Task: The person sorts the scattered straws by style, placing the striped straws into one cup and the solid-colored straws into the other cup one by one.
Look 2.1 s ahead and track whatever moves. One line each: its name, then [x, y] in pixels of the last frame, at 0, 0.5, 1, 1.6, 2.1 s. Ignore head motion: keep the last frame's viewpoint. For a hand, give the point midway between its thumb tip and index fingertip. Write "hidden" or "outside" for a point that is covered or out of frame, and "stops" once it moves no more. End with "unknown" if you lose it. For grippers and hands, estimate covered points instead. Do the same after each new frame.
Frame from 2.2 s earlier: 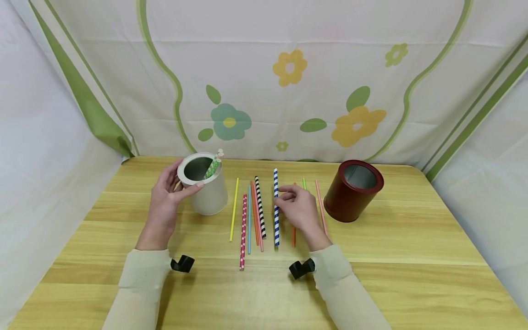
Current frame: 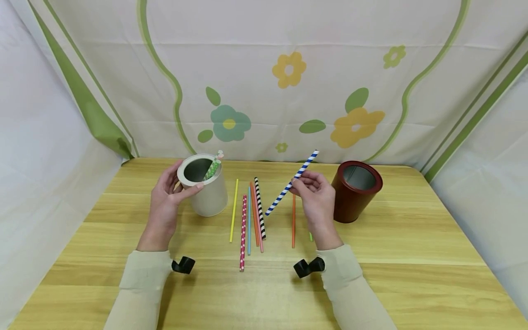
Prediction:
blue and white striped straw: [292, 182] [292, 183] [296, 180] [297, 179] [298, 169]
right hand: [297, 177] [298, 177] [302, 175] [304, 174] [304, 164]

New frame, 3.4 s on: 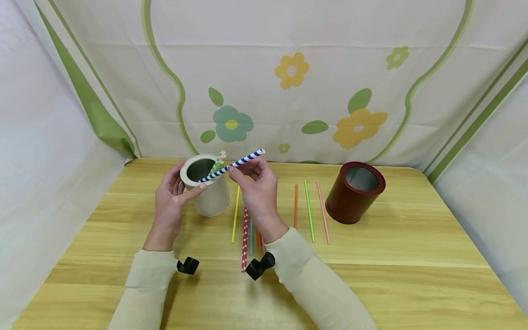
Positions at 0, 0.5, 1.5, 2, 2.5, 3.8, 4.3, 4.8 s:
blue and white striped straw: [230, 167] [220, 168] [206, 174] stops
black and white striped straw: [264, 222] [264, 222] [264, 222] [264, 222] [264, 222] [263, 208] stops
right hand: [232, 166] [224, 167] [223, 172] [250, 183] [261, 198] [262, 207] stops

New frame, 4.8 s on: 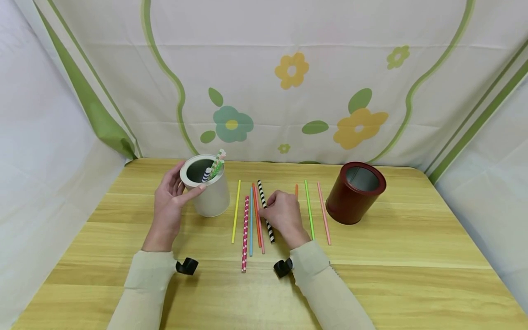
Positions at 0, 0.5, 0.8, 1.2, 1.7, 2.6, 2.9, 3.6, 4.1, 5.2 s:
black and white striped straw: [266, 211] [267, 211] [268, 209] [268, 205] [269, 194] [285, 171] [288, 163] [263, 147] [240, 149] [216, 165]
right hand: [262, 211] [263, 209] [266, 206] [267, 199] [269, 192] [283, 176] [284, 167] [259, 153] [236, 153] [218, 163]

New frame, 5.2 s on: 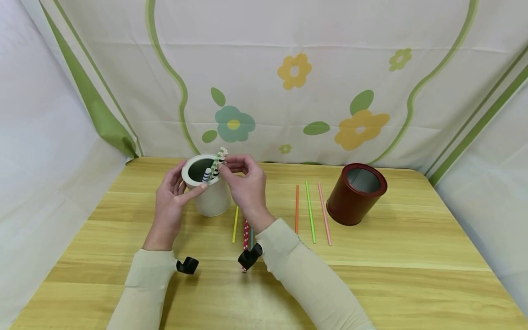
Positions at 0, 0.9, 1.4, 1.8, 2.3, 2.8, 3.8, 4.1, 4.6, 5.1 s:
red straw with white pattern: [246, 235] [246, 235] [246, 235] [247, 233] [249, 232] [248, 231] [256, 210] [259, 200] [263, 189] [264, 185]
right hand: [221, 162] [236, 181] [244, 208] [246, 213] [246, 214] [243, 213] [261, 189] [267, 182] [275, 174] [276, 171]

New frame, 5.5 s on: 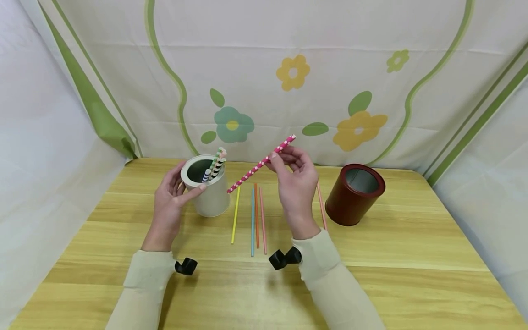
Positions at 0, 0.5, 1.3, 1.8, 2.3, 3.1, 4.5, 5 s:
red straw with white pattern: [262, 164] [242, 150] [220, 164] [217, 166] stops
left hand: [193, 173] [192, 174] [192, 173] [193, 173] [192, 173] [193, 174] [192, 174] [186, 200]
right hand: [275, 151] [257, 136] [222, 160] [218, 166] [218, 167] [271, 187] [368, 179] [367, 180]

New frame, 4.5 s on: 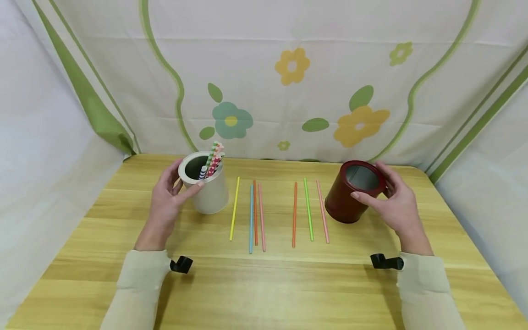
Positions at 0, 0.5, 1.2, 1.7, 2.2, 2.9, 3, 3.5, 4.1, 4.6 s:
solid yellow straw: [234, 209] [234, 209] [234, 209] [238, 208] [245, 212] [249, 202] [253, 200] [271, 172] [295, 134] [325, 140]
left hand: [190, 171] [184, 198] [232, 217] [236, 217] [241, 221] [245, 212] [249, 209] [270, 185] [303, 148] [333, 151]

